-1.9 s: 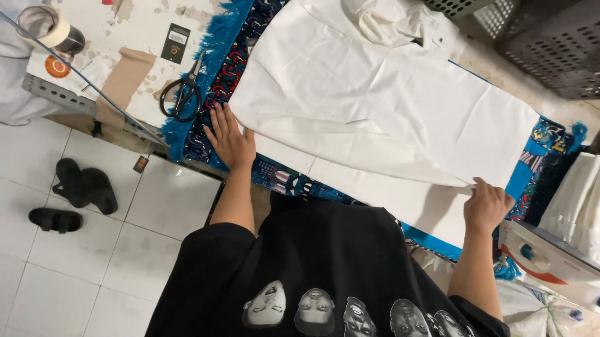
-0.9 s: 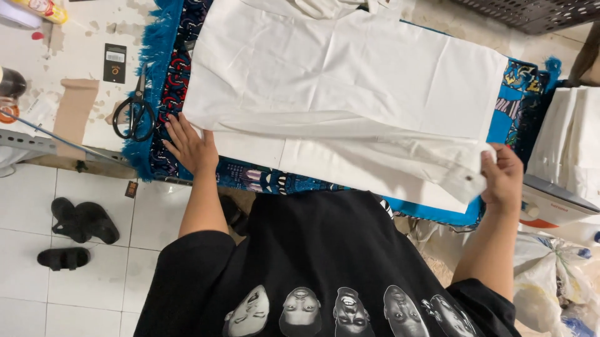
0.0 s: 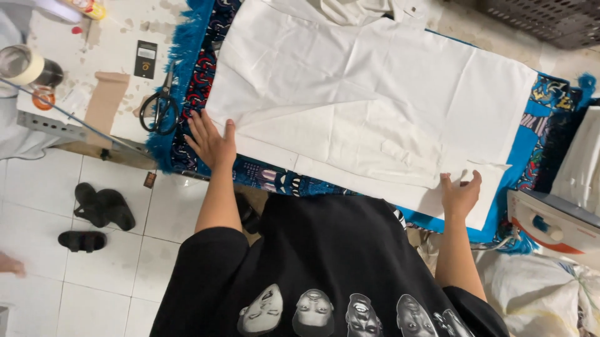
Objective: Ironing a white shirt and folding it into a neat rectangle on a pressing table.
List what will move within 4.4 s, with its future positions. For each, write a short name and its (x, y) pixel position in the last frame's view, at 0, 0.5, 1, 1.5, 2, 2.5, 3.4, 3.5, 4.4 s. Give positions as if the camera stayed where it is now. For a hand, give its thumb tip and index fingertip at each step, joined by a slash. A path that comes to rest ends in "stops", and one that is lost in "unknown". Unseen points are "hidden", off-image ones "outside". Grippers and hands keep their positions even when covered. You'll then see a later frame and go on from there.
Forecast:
white long-sleeved shirt: (361, 108) (355, 105) (355, 97) (354, 103) (333, 116) (339, 120) (343, 127) (342, 129) (343, 114)
left hand: (228, 121)/(202, 111) (221, 137)/(199, 131) (212, 132)/(209, 129) (207, 124)/(210, 122) (190, 153)/(187, 152) (254, 147)/(236, 128) (308, 12)/outside outside (334, 61)/(337, 36)
right hand: (446, 174)/(475, 173) (455, 220)/(480, 235) (477, 219)/(482, 232) (476, 217)/(482, 222) (456, 227)/(465, 227) (429, 195)/(458, 186) (475, 89)/(488, 65) (471, 89)/(477, 72) (440, 119)/(468, 106)

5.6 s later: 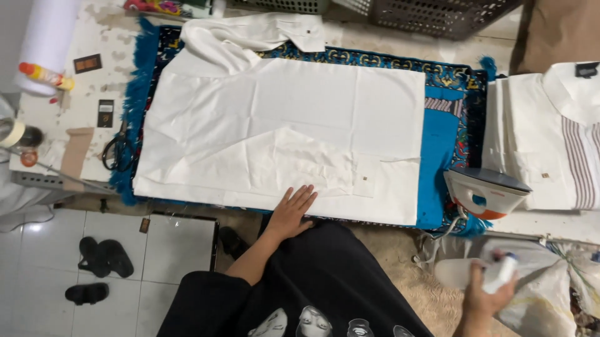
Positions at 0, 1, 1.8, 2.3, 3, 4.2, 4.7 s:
white spray bottle: (473, 273) (292, 157) (234, 148) (340, 160) (375, 187) (343, 185) (411, 257)
left hand: (313, 221)/(316, 194) (202, 211)/(190, 195) (181, 201)/(169, 185) (190, 203)/(178, 184) (200, 223)/(187, 208) (210, 233)/(209, 239) (226, 222)/(222, 227)
right hand: (477, 261)/(499, 256) (283, 162)/(289, 146) (227, 151)/(229, 136) (331, 153)/(341, 148) (371, 179)/(380, 174) (333, 177)/(342, 171) (438, 245)/(444, 264)

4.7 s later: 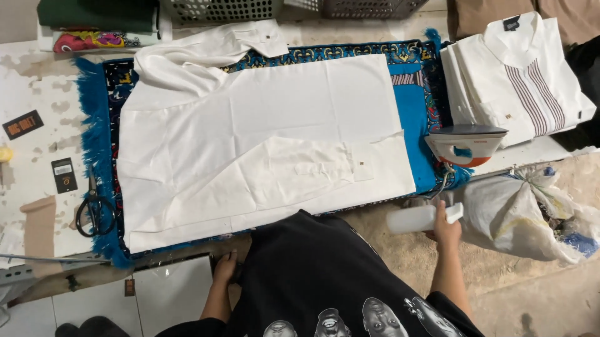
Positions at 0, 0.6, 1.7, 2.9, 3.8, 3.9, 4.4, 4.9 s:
white and orange iron: (464, 146) (464, 146) (464, 140) (316, 129) (329, 76) (329, 73) (362, 104) (370, 133)
white spray bottle: (422, 219) (534, 163) hidden hidden hidden hidden (529, 119) (529, 119)
left hand: (236, 245)/(231, 252) (263, 250)/(248, 251) (235, 256)/(229, 253) (239, 168)/(228, 148) stops
right hand: (442, 200)/(449, 216) (556, 147)/(581, 165) (453, 152)/(470, 150) (331, 130)/(327, 119) (331, 81)/(338, 70) (333, 77)/(336, 68) (370, 107)/(376, 94) (383, 135)/(377, 129)

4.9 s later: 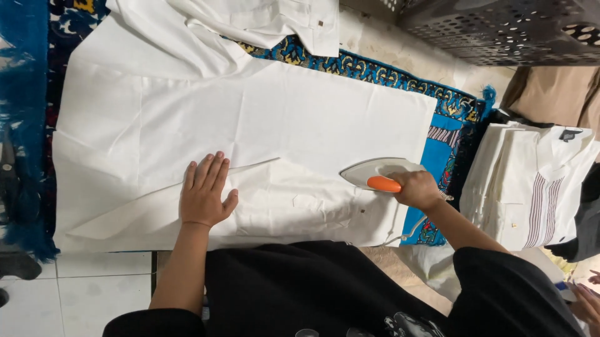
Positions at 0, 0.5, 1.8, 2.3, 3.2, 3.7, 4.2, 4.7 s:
white and orange iron: (382, 177) (409, 133) (418, 118) (373, 106) (252, 128) (224, 115) (212, 104) (166, 77)
left hand: (235, 189)/(229, 159) (235, 189)/(228, 158) (234, 188)/(228, 157) (235, 188)/(228, 157) (94, 72)/(64, 61) (67, 46)/(56, 48) (57, 149)/(23, 136) (35, 158)/(24, 143)
right hand: (394, 186)/(391, 176) (415, 146)/(421, 133) (419, 127)/(426, 118) (370, 118)/(381, 107) (250, 141)/(273, 133) (225, 128)/(250, 123) (215, 119)/(232, 112) (160, 84)/(186, 86)

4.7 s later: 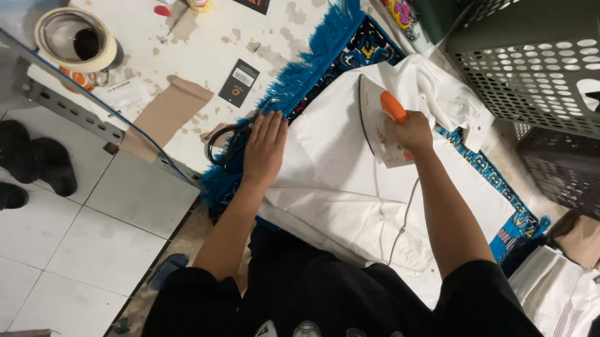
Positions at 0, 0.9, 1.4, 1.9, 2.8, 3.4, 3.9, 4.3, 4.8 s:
white and orange iron: (386, 120) (336, 147) (366, 172) (373, 156) (444, 225) (441, 210) (512, 243) (511, 283) (512, 291)
left hand: (287, 136)/(287, 123) (302, 141)/(288, 112) (308, 152)/(302, 122) (312, 156)/(306, 122) (308, 155)/(309, 123) (319, 157)/(313, 126) (309, 155)/(309, 123) (316, 147)/(312, 120) (348, 175)/(339, 144)
right hand: (384, 124)/(392, 131) (338, 157)/(348, 157) (378, 184)/(385, 183) (386, 165)/(390, 164) (450, 238)/(453, 237) (451, 224)/(451, 225) (520, 247)/(517, 251) (509, 286)/(509, 288) (503, 286)/(514, 298)

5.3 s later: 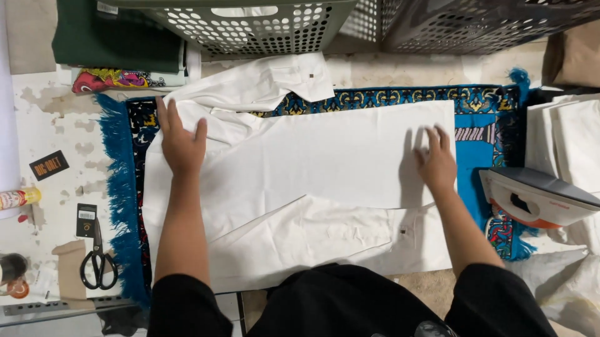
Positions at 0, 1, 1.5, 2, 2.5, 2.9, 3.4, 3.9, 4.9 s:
white long-sleeved shirt: (300, 187) (299, 218) (302, 225) (295, 224) (308, 222) (308, 224) (308, 222) (302, 222) (314, 219)
left hand: (204, 123)/(173, 102) (169, 228)/(154, 222) (194, 288)/(176, 287) (172, 286)/(169, 291) (185, 296)/(175, 287) (167, 210)/(162, 214) (160, 198)/(151, 202) (189, 240)/(188, 233) (200, 278)/(187, 274)
right hand: (418, 154)/(427, 134) (461, 186)/(457, 189) (462, 237)/(460, 222) (453, 259)/(451, 243) (450, 265)/(447, 247) (421, 212)/(431, 196) (412, 201)/(426, 181) (413, 199)/(425, 179) (415, 220)/(430, 197)

